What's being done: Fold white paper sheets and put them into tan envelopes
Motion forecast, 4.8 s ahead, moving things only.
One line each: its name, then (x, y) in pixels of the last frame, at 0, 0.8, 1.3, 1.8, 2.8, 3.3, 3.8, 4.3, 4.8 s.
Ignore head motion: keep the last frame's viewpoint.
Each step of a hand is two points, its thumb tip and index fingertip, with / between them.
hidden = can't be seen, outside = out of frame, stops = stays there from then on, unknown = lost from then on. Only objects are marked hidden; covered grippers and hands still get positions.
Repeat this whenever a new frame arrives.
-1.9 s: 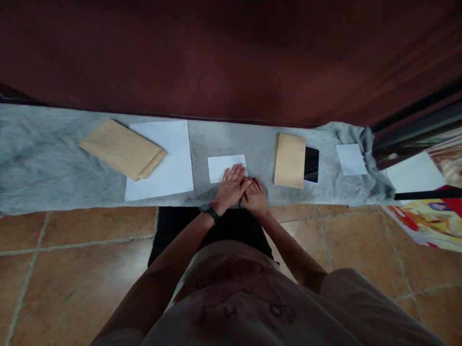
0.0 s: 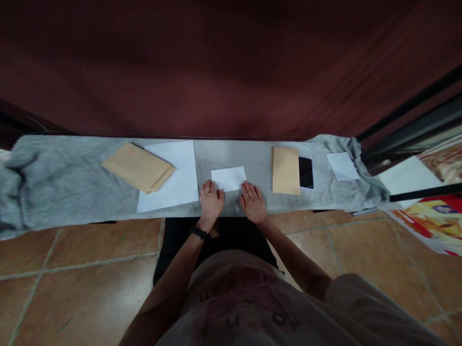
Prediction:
folded white paper sheet: (229, 179) (226, 193) (226, 187) (223, 182) (214, 182) stops
tan envelope: (136, 166) (136, 166) (136, 166) (136, 166) (136, 166) (137, 166) (129, 162) (184, 162) (218, 176)
left hand: (221, 191)/(215, 183) (226, 182)/(228, 178) (222, 192)/(217, 177) (235, 196)/(233, 184) (159, 182)/(152, 181) (154, 186)/(154, 182) (139, 183)/(139, 178) (180, 183)/(183, 181) (217, 204)/(221, 203)
right hand: (241, 198)/(241, 185) (235, 189)/(231, 183) (241, 185)/(241, 188) (249, 187)/(246, 179) (234, 196)/(231, 185) (234, 195)/(231, 185) (234, 195)/(231, 185) (234, 195)/(231, 185) (238, 192)/(232, 186)

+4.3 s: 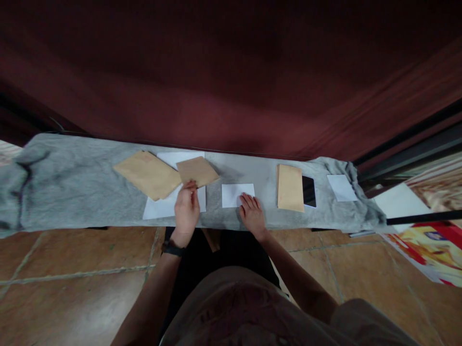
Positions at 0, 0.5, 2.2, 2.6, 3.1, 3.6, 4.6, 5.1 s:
tan envelope: (197, 172) (228, 189) (224, 201) (228, 200) (233, 212) (233, 222) (236, 222) (238, 229)
left hand: (194, 192)/(197, 190) (227, 215)/(231, 215) (221, 205)/(222, 198) (222, 205)/(220, 204) (242, 234)/(244, 206) (238, 240)/(245, 207) (239, 235)/(247, 208) (236, 238)/(256, 219)
right hand: (242, 208)/(239, 197) (246, 205)/(239, 198) (244, 212)/(241, 209) (248, 209)/(244, 205) (252, 211)/(248, 211) (248, 217)/(246, 218) (261, 226)/(258, 226) unknown

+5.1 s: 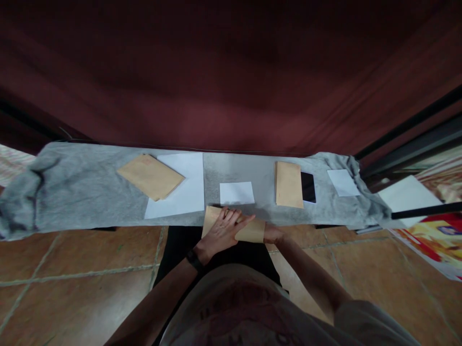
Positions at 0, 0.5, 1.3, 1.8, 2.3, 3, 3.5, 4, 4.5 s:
folded white paper sheet: (237, 193) (237, 193) (238, 192) (256, 182) (246, 197) (246, 197) hidden hidden hidden
tan envelope: (234, 226) (224, 215) (200, 207) (200, 205) (200, 208) (213, 207) (216, 207) (217, 206) (232, 182)
left hand: (233, 235)/(252, 216) (226, 227)/(242, 205) (211, 217)/(208, 189) (211, 217)/(206, 189) (211, 220)/(209, 192) (222, 220)/(223, 192) (224, 220)/(227, 193) (225, 219)/(230, 193) (230, 201)/(217, 186)

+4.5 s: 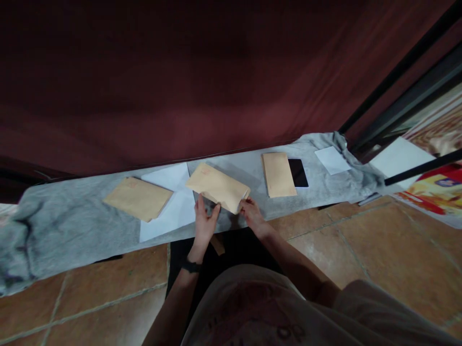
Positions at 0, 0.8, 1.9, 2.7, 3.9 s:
left hand: (220, 206)/(204, 193) (215, 211)/(213, 198) (233, 191)/(233, 179) (238, 212)/(239, 198) (223, 215)/(229, 212)
right hand: (237, 201)/(237, 199) (241, 205)/(234, 199) (236, 207)/(230, 204) (240, 206)/(234, 203) (221, 187)/(217, 176)

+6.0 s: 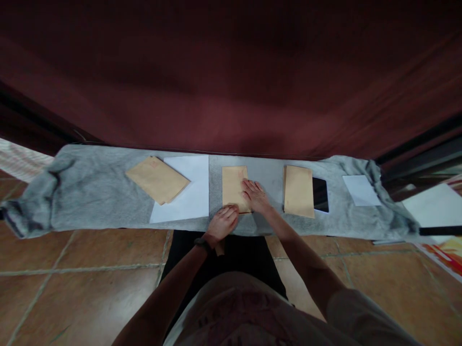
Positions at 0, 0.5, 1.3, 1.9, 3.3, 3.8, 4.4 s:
left hand: (237, 218)/(241, 213) (237, 217)/(242, 214) (237, 217)/(242, 213) (237, 217)/(241, 214) (231, 212)/(232, 212) (246, 225)/(244, 209) (244, 222)/(239, 206)
right hand: (243, 194)/(241, 184) (246, 208)/(241, 197) (247, 205)/(241, 198) (243, 193)/(239, 184) (242, 228)/(238, 215) (243, 227)/(237, 214) (250, 224)/(247, 211)

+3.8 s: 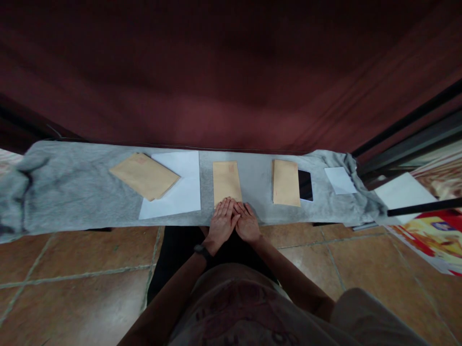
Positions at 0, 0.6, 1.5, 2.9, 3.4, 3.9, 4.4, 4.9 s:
left hand: (237, 216)/(235, 202) (236, 213)/(230, 198) (241, 174)/(236, 162) (225, 206)/(219, 194) (225, 199)/(222, 187) (233, 199)/(227, 187) (224, 201)/(219, 187) (231, 210)/(233, 199)
right hand: (235, 219)/(229, 207) (241, 216)/(238, 204) (239, 215)/(237, 202) (239, 215)/(236, 204) (235, 212)/(236, 199) (238, 198)/(234, 203) (230, 209)/(225, 215) (235, 209)/(230, 199)

